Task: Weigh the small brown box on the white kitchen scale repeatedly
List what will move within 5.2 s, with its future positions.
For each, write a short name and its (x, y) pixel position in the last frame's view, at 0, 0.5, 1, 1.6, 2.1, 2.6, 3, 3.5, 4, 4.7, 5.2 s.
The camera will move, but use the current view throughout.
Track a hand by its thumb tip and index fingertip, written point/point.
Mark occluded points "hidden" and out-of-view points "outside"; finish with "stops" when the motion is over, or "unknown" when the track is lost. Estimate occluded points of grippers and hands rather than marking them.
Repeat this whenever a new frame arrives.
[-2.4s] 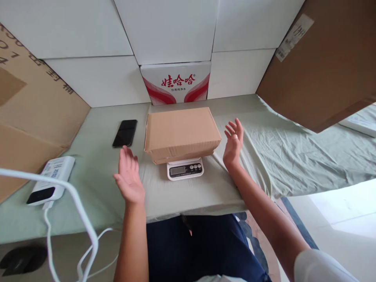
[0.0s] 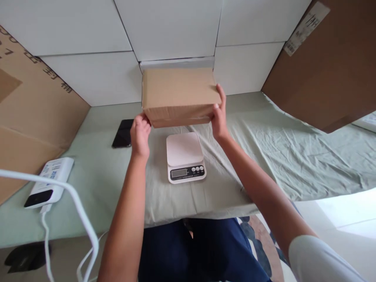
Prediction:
small brown cardboard box: (180, 96) (181, 113) (182, 112) (182, 120) (185, 135) (185, 135) (185, 135) (185, 135) (182, 110) stops
left hand: (136, 123)/(149, 114) (131, 124)/(142, 118) (140, 122)/(153, 119) (136, 150)/(148, 138) (140, 169)/(151, 152) (135, 170)/(144, 148) (128, 172)/(138, 148) (131, 171)/(142, 149) (136, 145)/(147, 132) (122, 124)/(134, 118) (136, 122)/(147, 118)
right hand: (218, 108)/(217, 87) (217, 109)/(221, 98) (213, 109)/(207, 103) (218, 139)/(218, 113) (218, 148)/(218, 125) (227, 145)/(228, 121) (236, 139)/(234, 118) (232, 141)/(225, 122) (224, 129)/(222, 101) (234, 105)/(241, 99) (224, 106)/(220, 101)

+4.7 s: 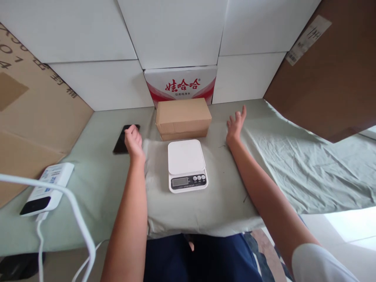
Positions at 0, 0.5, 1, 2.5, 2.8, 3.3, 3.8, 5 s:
small brown cardboard box: (183, 118) (183, 118) (183, 118) (186, 143) (186, 143) (186, 143) (186, 143) (181, 117)
left hand: (123, 130)/(136, 123) (137, 128)/(148, 124) (151, 128)/(158, 123) (136, 181)/(144, 156) (119, 184)/(129, 156) (123, 183)/(132, 156) (125, 182)/(136, 155) (150, 127)/(156, 124)
right hand: (236, 112)/(243, 106) (226, 113)/(222, 108) unknown

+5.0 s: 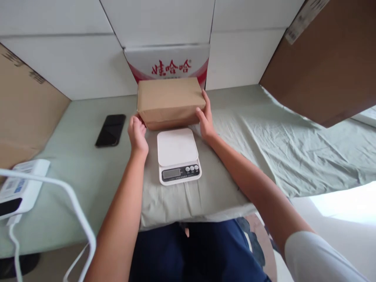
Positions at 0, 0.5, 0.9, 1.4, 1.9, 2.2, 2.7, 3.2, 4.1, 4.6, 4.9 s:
small brown cardboard box: (170, 103) (170, 104) (170, 105) (170, 100) (178, 128) (178, 131) stops
left hand: (134, 114)/(143, 112) (129, 115)/(140, 111) (129, 115)/(141, 111) (136, 116)/(145, 114) (126, 170)/(140, 155) (127, 167)/(140, 151) (124, 166)/(137, 150) (108, 169)/(124, 147) (121, 166)/(137, 148) (112, 168)/(125, 145) (110, 167)/(125, 144)
right hand: (199, 107)/(202, 86) (197, 109)/(199, 91) (199, 108)/(201, 94) (196, 109)/(196, 90) (211, 152)/(215, 125) (210, 148)/(215, 122) (214, 148)/(220, 121) (230, 135)/(222, 116) (224, 138)/(212, 120) (229, 134)/(221, 117) (229, 134)/(219, 117)

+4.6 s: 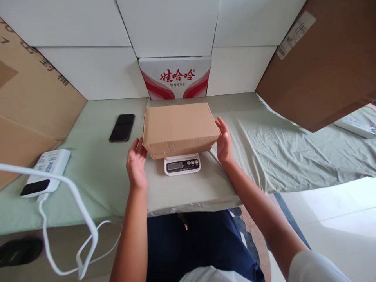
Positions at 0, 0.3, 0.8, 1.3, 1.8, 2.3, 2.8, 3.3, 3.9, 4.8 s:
small brown cardboard box: (180, 130) (180, 130) (180, 130) (179, 129) (178, 129) (177, 129) (177, 122) (176, 105) (176, 109) (176, 109)
left hand: (129, 156)/(138, 139) (128, 155)/(137, 139) (129, 154)/(140, 139) (133, 154)/(144, 140) (138, 155)/(149, 145) (136, 157)/(150, 144) (139, 151)/(146, 150) unknown
right hand: (225, 134)/(219, 119) (224, 133)/(217, 119) (223, 132)/(212, 120) (222, 133)/(210, 120) (222, 134)/(210, 119) (222, 133)/(209, 121) (221, 129)/(213, 109) (198, 109)/(200, 94) (215, 105)/(216, 98) (202, 109)/(199, 99)

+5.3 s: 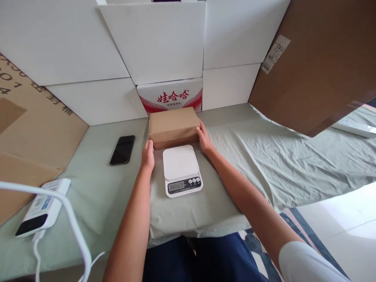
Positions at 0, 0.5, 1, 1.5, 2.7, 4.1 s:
small brown cardboard box: (174, 128) (172, 131) (178, 149) (177, 149) (178, 149) (172, 126)
right hand: (197, 127)/(194, 117) (204, 141)/(203, 120) (209, 161)/(209, 139) (211, 158)/(210, 136) (241, 139)/(231, 135) (193, 130)/(196, 113)

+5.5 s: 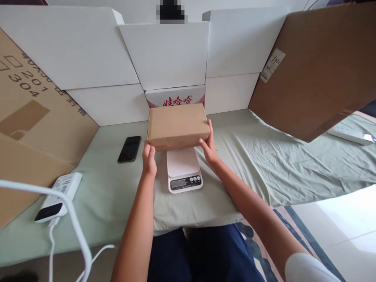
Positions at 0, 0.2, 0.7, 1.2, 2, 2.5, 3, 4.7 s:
small brown cardboard box: (177, 127) (182, 147) (182, 149) (181, 149) (181, 149) (176, 124) (176, 131) (174, 126)
left hand: (152, 147)/(156, 140) (151, 172)/(155, 158) (152, 174)/(156, 161) (143, 173)/(144, 157) (147, 173)/(152, 159) (148, 141)/(154, 136) (133, 140)/(138, 134) unknown
right hand: (200, 140)/(207, 121) (206, 160)/(212, 139) (206, 162)/(212, 141) (224, 150)/(227, 134) (216, 155)/(213, 138) (203, 131)/(204, 114) (217, 124)/(224, 116) (200, 145)/(207, 122)

